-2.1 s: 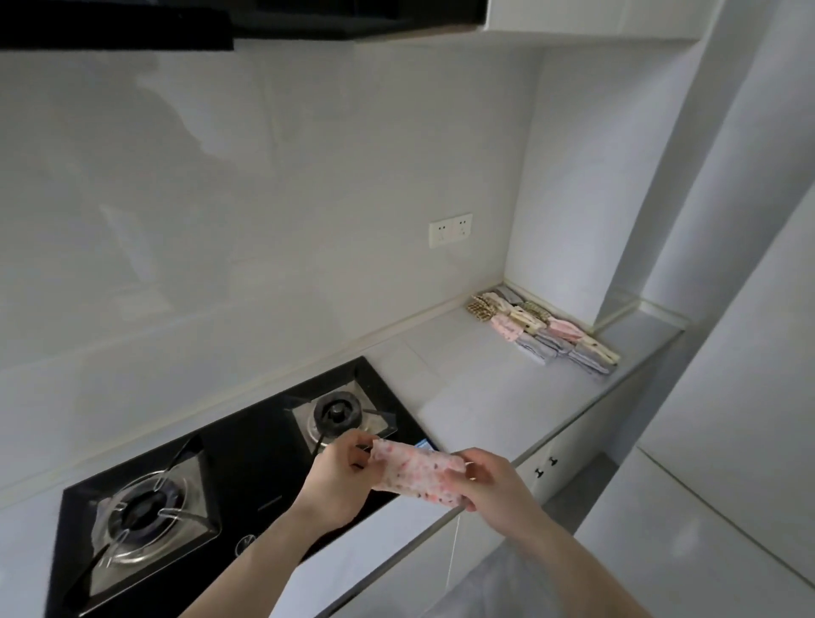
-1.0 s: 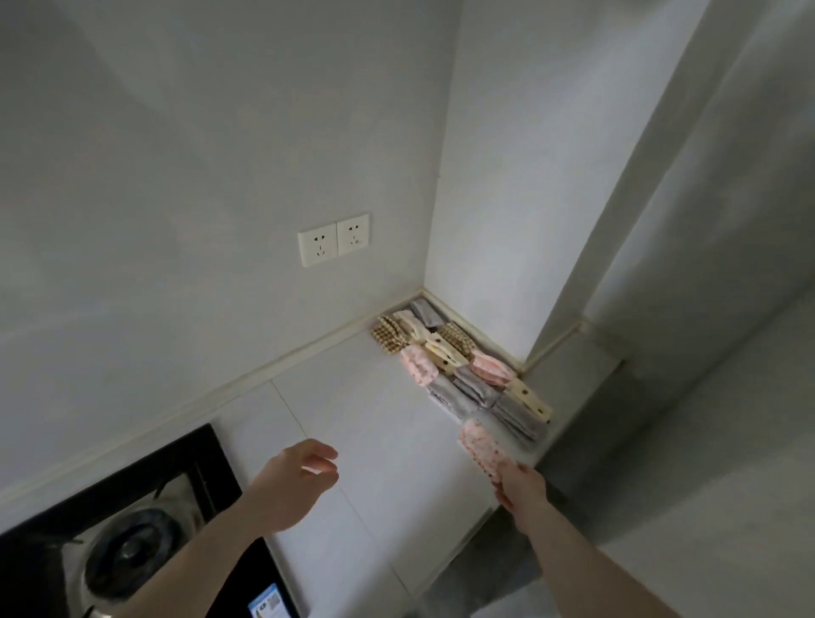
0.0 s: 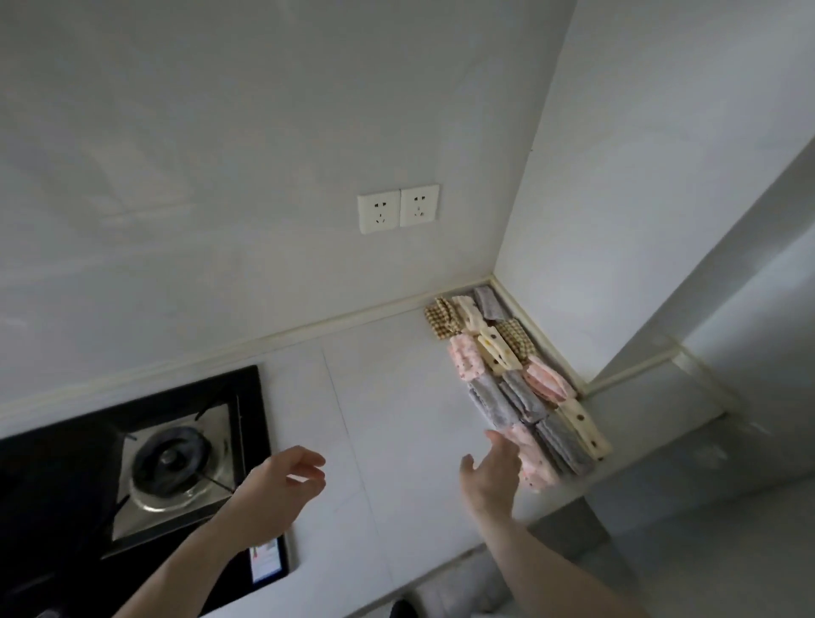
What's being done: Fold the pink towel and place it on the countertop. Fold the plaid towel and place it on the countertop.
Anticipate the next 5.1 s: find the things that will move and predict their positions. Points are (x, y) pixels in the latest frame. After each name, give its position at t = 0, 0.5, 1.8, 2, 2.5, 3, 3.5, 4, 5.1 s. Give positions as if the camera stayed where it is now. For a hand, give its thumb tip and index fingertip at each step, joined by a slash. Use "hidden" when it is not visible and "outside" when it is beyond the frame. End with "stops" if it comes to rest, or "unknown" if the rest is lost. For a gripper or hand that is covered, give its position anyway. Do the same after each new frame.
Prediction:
left hand: (314, 487)/(322, 473) outside unknown
right hand: (465, 461)/(484, 439) outside outside outside outside outside outside outside outside

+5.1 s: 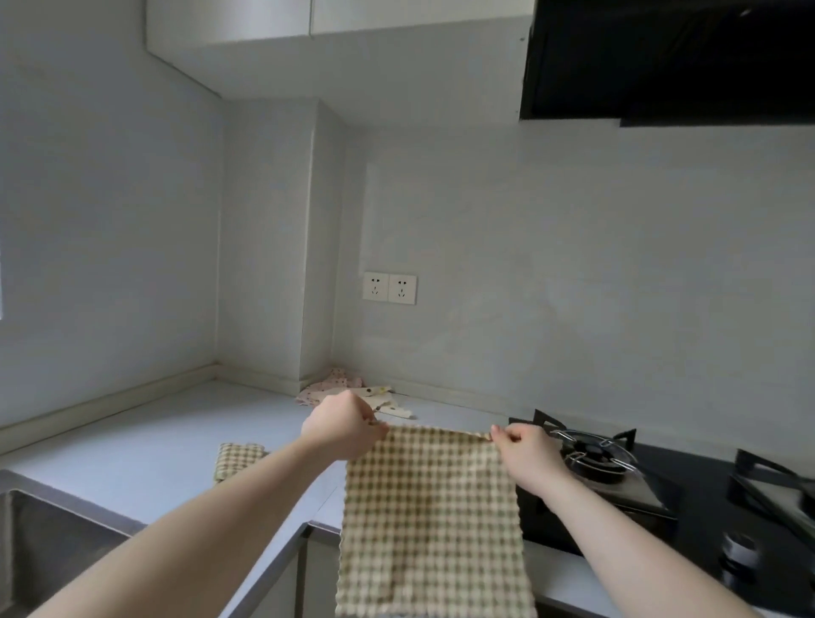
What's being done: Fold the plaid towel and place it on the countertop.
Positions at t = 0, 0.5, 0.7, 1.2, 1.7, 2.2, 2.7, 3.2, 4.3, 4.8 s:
yellow plaid towel: (433, 522) (437, 490) (440, 478) (438, 496) (450, 501) (444, 501) (428, 512) (437, 514) (399, 509) (400, 510)
left hand: (383, 424)/(359, 441) (388, 410)/(393, 423) (396, 416)/(397, 422) (382, 484)/(391, 490) (455, 494)/(444, 466) (465, 520)/(447, 479) (398, 509)/(390, 487) (368, 495)/(374, 479) (368, 478)/(365, 462) (371, 501)/(371, 466)
right hand: (495, 427)/(511, 456) (494, 425)/(489, 433) (496, 423)/(492, 446) (495, 506)/(484, 504) (494, 494)/(503, 475) (488, 495)/(503, 487) (488, 500)/(494, 497) (488, 502)/(503, 472) (402, 474)/(404, 449) (410, 493)/(424, 472)

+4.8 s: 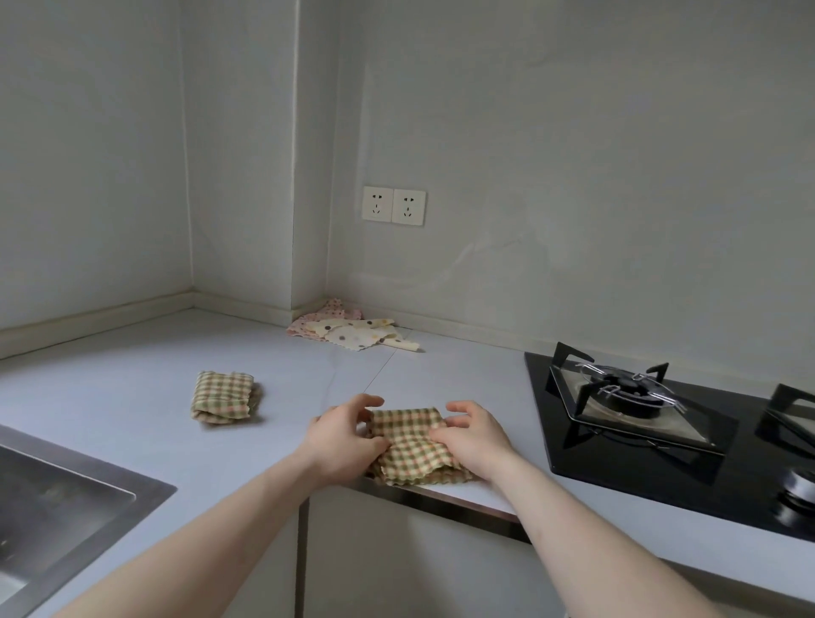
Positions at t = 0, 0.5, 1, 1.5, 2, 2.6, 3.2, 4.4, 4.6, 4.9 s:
yellow plaid towel: (411, 446) (416, 456) (423, 450) (409, 433) (409, 436) (411, 439) (410, 440) (643, 213) outside outside
left hand: (384, 436)/(382, 397) (392, 435)/(386, 434) (388, 422)/(392, 425) (364, 417)/(390, 410) (389, 425)/(384, 430) (378, 425)/(394, 425) (391, 422)/(386, 422) (581, 231)/(586, 221) (737, 227)/(718, 245) outside
right hand: (430, 427)/(444, 405) (431, 445)/(429, 423) (456, 433)/(449, 407) (447, 435)/(438, 433) (436, 426)/(438, 425) (437, 428)/(432, 407) (436, 431)/(428, 411) (654, 248)/(645, 254) outside outside

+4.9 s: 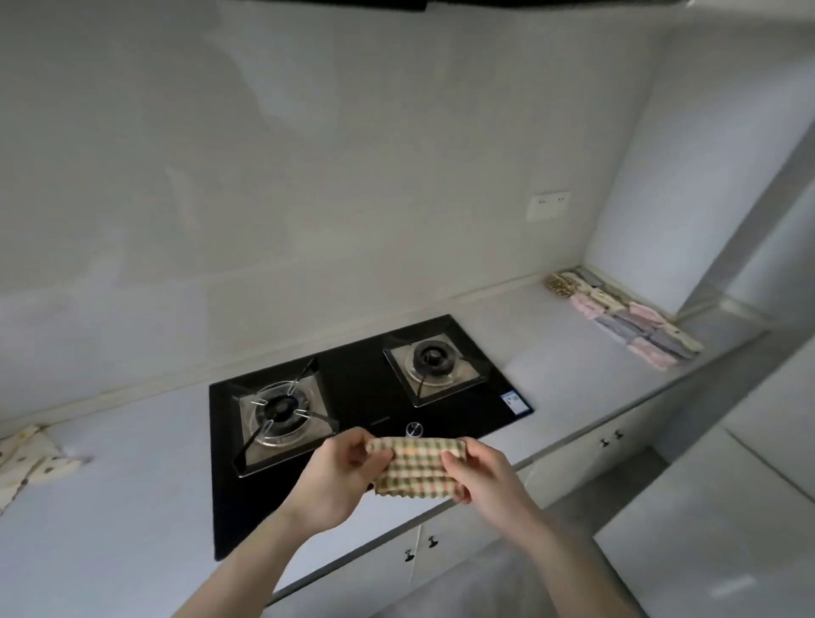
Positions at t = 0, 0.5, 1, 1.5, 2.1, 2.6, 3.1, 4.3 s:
yellow plaid towel: (418, 466) (574, 407) (615, 361) (603, 338) (570, 302) (549, 291) stops
left hand: (384, 451)/(376, 464) (553, 383)/(544, 397) (559, 333)/(564, 335) (541, 309)/(543, 309) (551, 302)/(549, 304) (541, 313)/(538, 314) (539, 330)/(535, 332) outside
right hand: (437, 455)/(431, 460) (605, 411)/(619, 419) (637, 367)/(635, 368) (617, 344)/(613, 347) (578, 312)/(582, 311) (562, 303)/(559, 299) (553, 345)/(555, 342) (306, 521)/(282, 511)

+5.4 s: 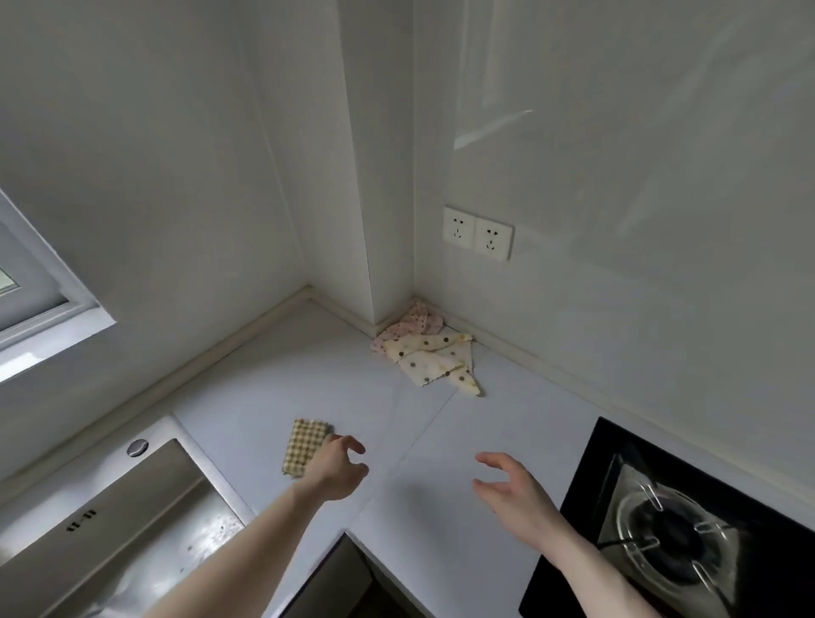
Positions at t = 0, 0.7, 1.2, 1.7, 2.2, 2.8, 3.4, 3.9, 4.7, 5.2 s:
yellow plaid towel: (306, 446) (317, 445) (357, 474) (383, 475) (399, 526) (523, 588) outside hidden hidden outside
left hand: (363, 464)/(361, 447) (307, 445)/(295, 427) (341, 461)/(348, 462) (357, 482)/(375, 465) (377, 512)/(391, 500) (502, 545)/(497, 541) outside unknown
right hand: (473, 479)/(474, 456) (423, 491)/(427, 473) (415, 503)/(421, 489) (387, 487)/(405, 475) (405, 546)/(410, 525) (519, 611)/(521, 605) outside unknown

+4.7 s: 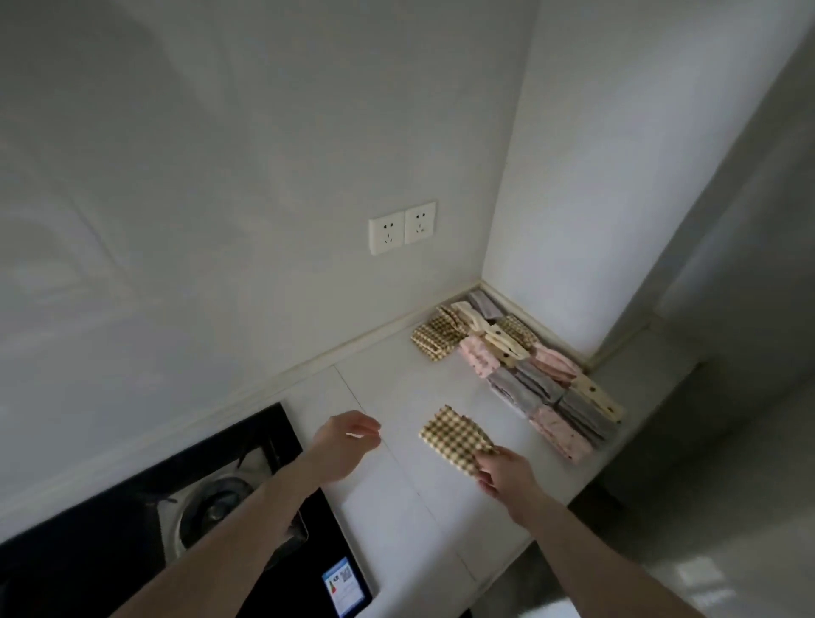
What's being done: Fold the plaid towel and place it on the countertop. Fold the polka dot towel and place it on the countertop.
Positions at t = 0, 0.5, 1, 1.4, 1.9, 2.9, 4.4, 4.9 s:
yellow plaid towel: (457, 441) (472, 393) (461, 368) (463, 371) (463, 371) hidden hidden hidden
left hand: (374, 437)/(378, 429) (376, 409)/(376, 403) (365, 447)/(365, 439) (361, 497)/(360, 485) outside unknown
right hand: (479, 460)/(478, 457) (488, 415)/(485, 408) (475, 386)/(475, 386) (461, 436)/(473, 430) outside outside outside outside

